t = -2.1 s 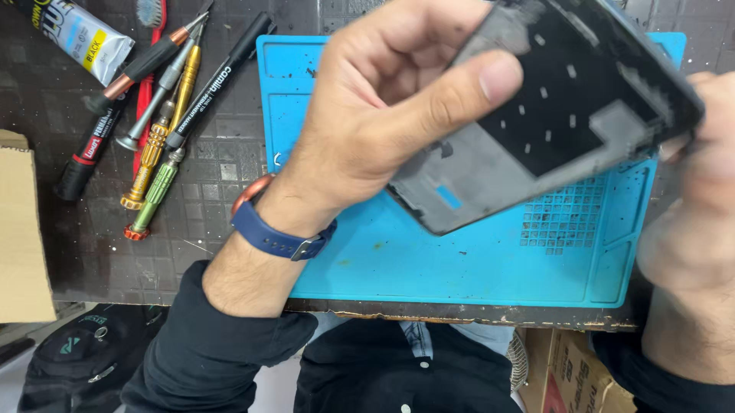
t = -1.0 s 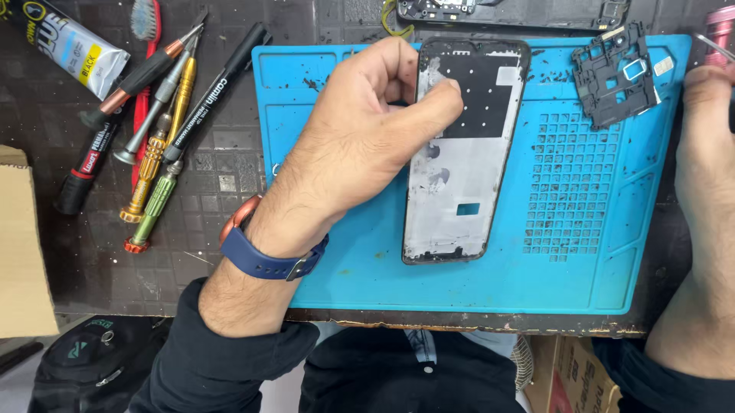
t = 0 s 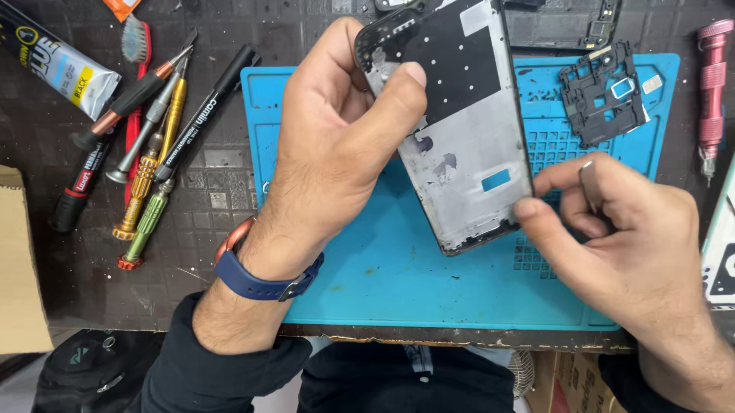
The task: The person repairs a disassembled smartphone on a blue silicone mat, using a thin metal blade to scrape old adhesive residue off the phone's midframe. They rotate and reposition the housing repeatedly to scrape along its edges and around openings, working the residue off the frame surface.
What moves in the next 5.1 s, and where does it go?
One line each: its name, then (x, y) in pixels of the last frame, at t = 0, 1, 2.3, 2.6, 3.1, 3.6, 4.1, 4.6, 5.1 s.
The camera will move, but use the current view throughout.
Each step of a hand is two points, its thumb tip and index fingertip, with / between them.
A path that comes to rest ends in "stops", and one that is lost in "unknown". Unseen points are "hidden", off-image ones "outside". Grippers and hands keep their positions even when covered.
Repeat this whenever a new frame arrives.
phone midframe: (454, 124) (476, 136) (485, 134) (494, 129) (504, 126) (486, 129) (500, 144) (473, 185) (458, 201)
thin metal tweezers: (590, 187) (659, 145) (639, 138) (639, 143) (666, 145) (657, 143) (642, 154) (638, 120) (710, 103)
left hand: (418, 78)/(402, 87) (431, 84)/(417, 88) (437, 84)/(429, 81) (444, 71)/(426, 92) (439, 63)/(443, 84) (461, 100)/(444, 80) (492, 258)/(491, 76) (502, 319)/(523, 152) (484, 277)/(496, 173)
right hand: (524, 203)/(543, 190) (562, 188)/(561, 190) (580, 179)/(559, 187) (579, 186)/(564, 195) (599, 183)/(583, 185) (585, 176)/(574, 172) (580, 184)/(563, 181) (592, 165)/(580, 151) (643, 124)/(665, 113)

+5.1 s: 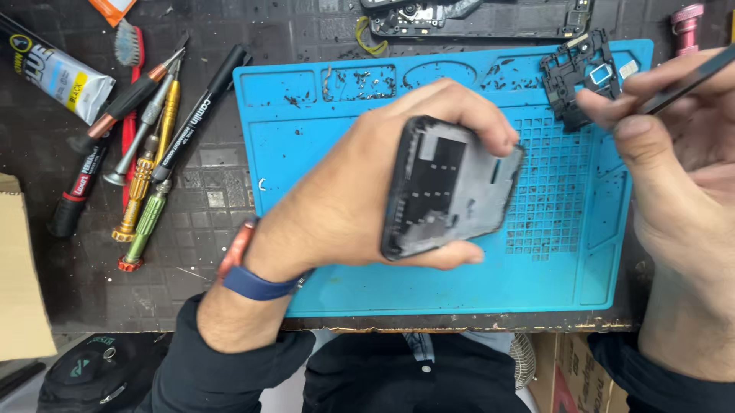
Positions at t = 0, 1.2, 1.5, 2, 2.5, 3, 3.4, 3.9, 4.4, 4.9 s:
phone midframe: (448, 189) (409, 154) (407, 152) (408, 150) (405, 149) (404, 148) (404, 147) (405, 148) (406, 152) (412, 176)
thin metal tweezers: (683, 85) (619, 171) (620, 170) (619, 170) (616, 170) (614, 163) (607, 174) (597, 182) (592, 248) (541, 323)
left hand: (476, 261)/(483, 160) (423, 235)/(450, 148) (421, 234)/(447, 145) (424, 232)/(448, 147) (423, 231)/(445, 143) (418, 232)/(440, 146) (418, 230)/(439, 142) (418, 230)/(433, 145) (419, 238)/(435, 150) (443, 258)/(437, 162)
right hand: (623, 109)/(643, 97) (540, 184)/(559, 169) (551, 175)/(571, 165) (556, 171)/(577, 163) (549, 178)/(570, 167) (543, 188)/(555, 178) (534, 186)/(544, 178) (522, 197)/(531, 185) (523, 231)/(559, 222) (489, 264)/(531, 282)

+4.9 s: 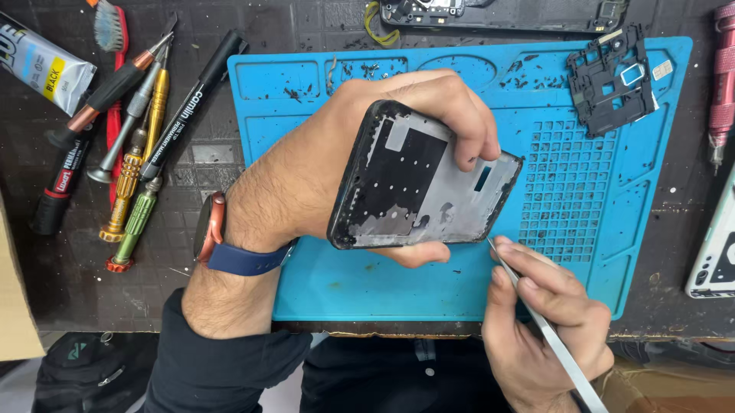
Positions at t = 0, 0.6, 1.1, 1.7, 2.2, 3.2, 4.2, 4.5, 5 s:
phone midframe: (423, 179) (423, 179) (424, 179) (423, 178) (422, 175) (418, 161) (419, 161) stops
thin metal tweezers: (547, 329) (552, 330) (552, 330) (553, 329) (575, 315) (617, 241) (615, 246) (510, 243) (491, 261)
left hand: (452, 267)/(450, 166) (442, 263)/(443, 169) (449, 266)/(446, 169) (442, 263)/(444, 168) (440, 258)/(446, 166) (429, 249)/(450, 158) (430, 248)/(448, 159) (432, 248)/(448, 162) (438, 246)/(453, 158)
right hand: (495, 266)/(538, 287) (499, 262)/(543, 284) (498, 261)/(543, 284) (499, 263)/(545, 285) (515, 257)/(565, 272) (536, 221)/(565, 218) (533, 229)/(560, 224) (509, 242)/(516, 235) (507, 244)/(500, 226)

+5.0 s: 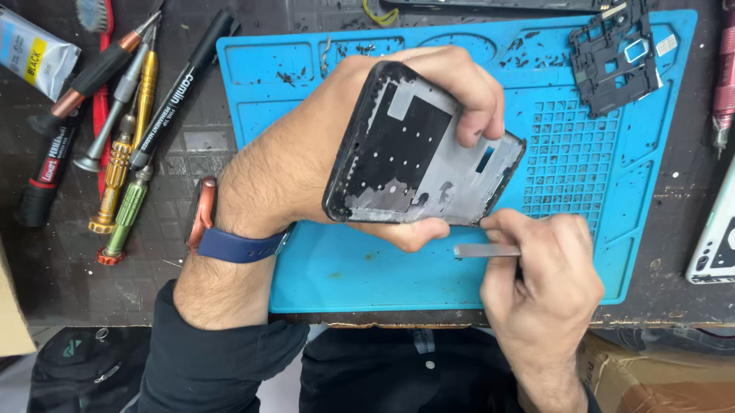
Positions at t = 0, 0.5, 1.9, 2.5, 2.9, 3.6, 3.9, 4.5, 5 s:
phone midframe: (420, 149) (416, 146) (419, 149) (419, 148) (418, 147) (420, 147) (419, 150) (494, 206) (508, 171)
thin metal tweezers: (489, 250) (507, 239) (621, 231) (620, 231) (620, 228) (619, 230) (620, 232) (647, 248) (696, 141)
left hand: (436, 233)/(451, 142) (429, 237)/(441, 143) (432, 234)/(455, 140) (432, 234)/(455, 138) (433, 233)/(458, 139) (429, 233)/(457, 141) (433, 236)/(457, 141) (514, 289)/(535, 172) (510, 250)/(546, 122)
right hand: (505, 233)/(498, 214) (507, 224)/(502, 215) (530, 211)/(546, 209) (529, 211)/(543, 212) (533, 210)/(549, 205) (533, 211)/(552, 205) (531, 210)/(549, 204) (613, 257)/(596, 253) (688, 159)/(662, 171)

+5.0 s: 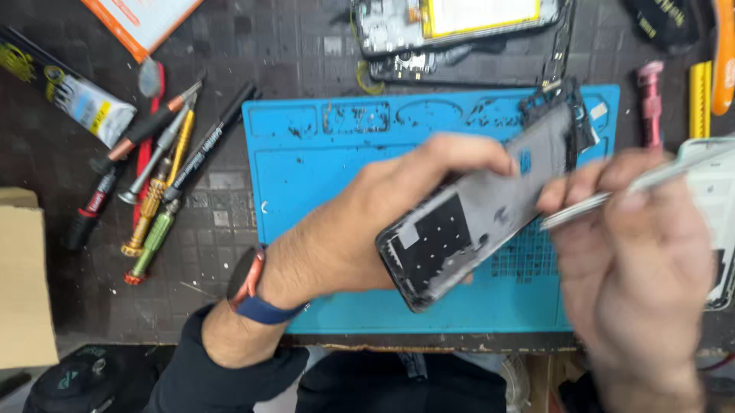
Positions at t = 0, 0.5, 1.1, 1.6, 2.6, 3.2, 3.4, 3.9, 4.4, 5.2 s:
phone midframe: (482, 209) (471, 238) (422, 234) (416, 233) (419, 232) (418, 233) (420, 233) (411, 245) (400, 258) (408, 230)
thin metal tweezers: (637, 186) (606, 120) (609, 111) (582, 119) (579, 125) (573, 128) (580, 126) (492, 226) (474, 242) (597, 102)
left hand: (485, 277)/(504, 170) (453, 183)/(448, 83) (436, 191)/(448, 140) (437, 187)/(449, 141) (438, 190)/(449, 141) (436, 191)/(446, 140) (435, 193)/(446, 143) (438, 173)/(456, 134) (433, 195)/(457, 159) (422, 179)/(428, 131)
right hand: (632, 201)/(616, 211) (560, 165)/(551, 163) (568, 124)/(565, 119) (511, 159)/(514, 140) (511, 163)/(515, 148) (510, 161)/(514, 145) (519, 165)/(528, 149) (502, 187)/(476, 164) (503, 209)/(477, 195) (560, 144)/(552, 129)

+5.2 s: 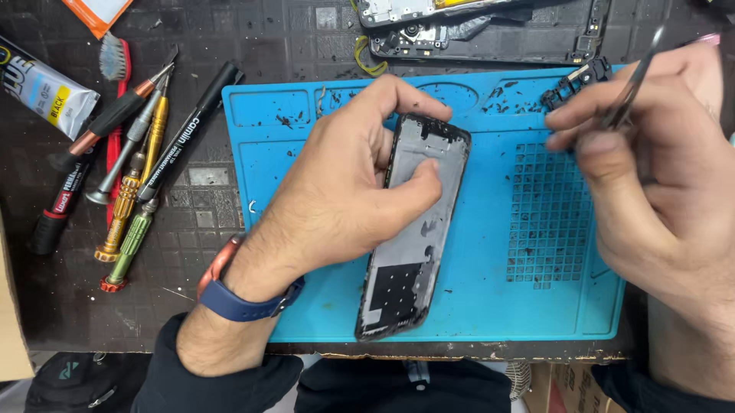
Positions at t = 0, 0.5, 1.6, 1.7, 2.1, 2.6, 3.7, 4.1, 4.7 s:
thin metal tweezers: (634, 83) (599, 116) (590, 106) (591, 107) (589, 110) (589, 111) (588, 109) (582, 114) (572, 119)
right hand: (587, 131)/(578, 115) (519, 151)/(531, 127) (519, 135)/(532, 117) (520, 135)/(534, 117) (521, 133)/(534, 116) (514, 142)/(526, 126) (506, 151)/(519, 135) (502, 161)/(512, 144) (490, 171)/(496, 152)

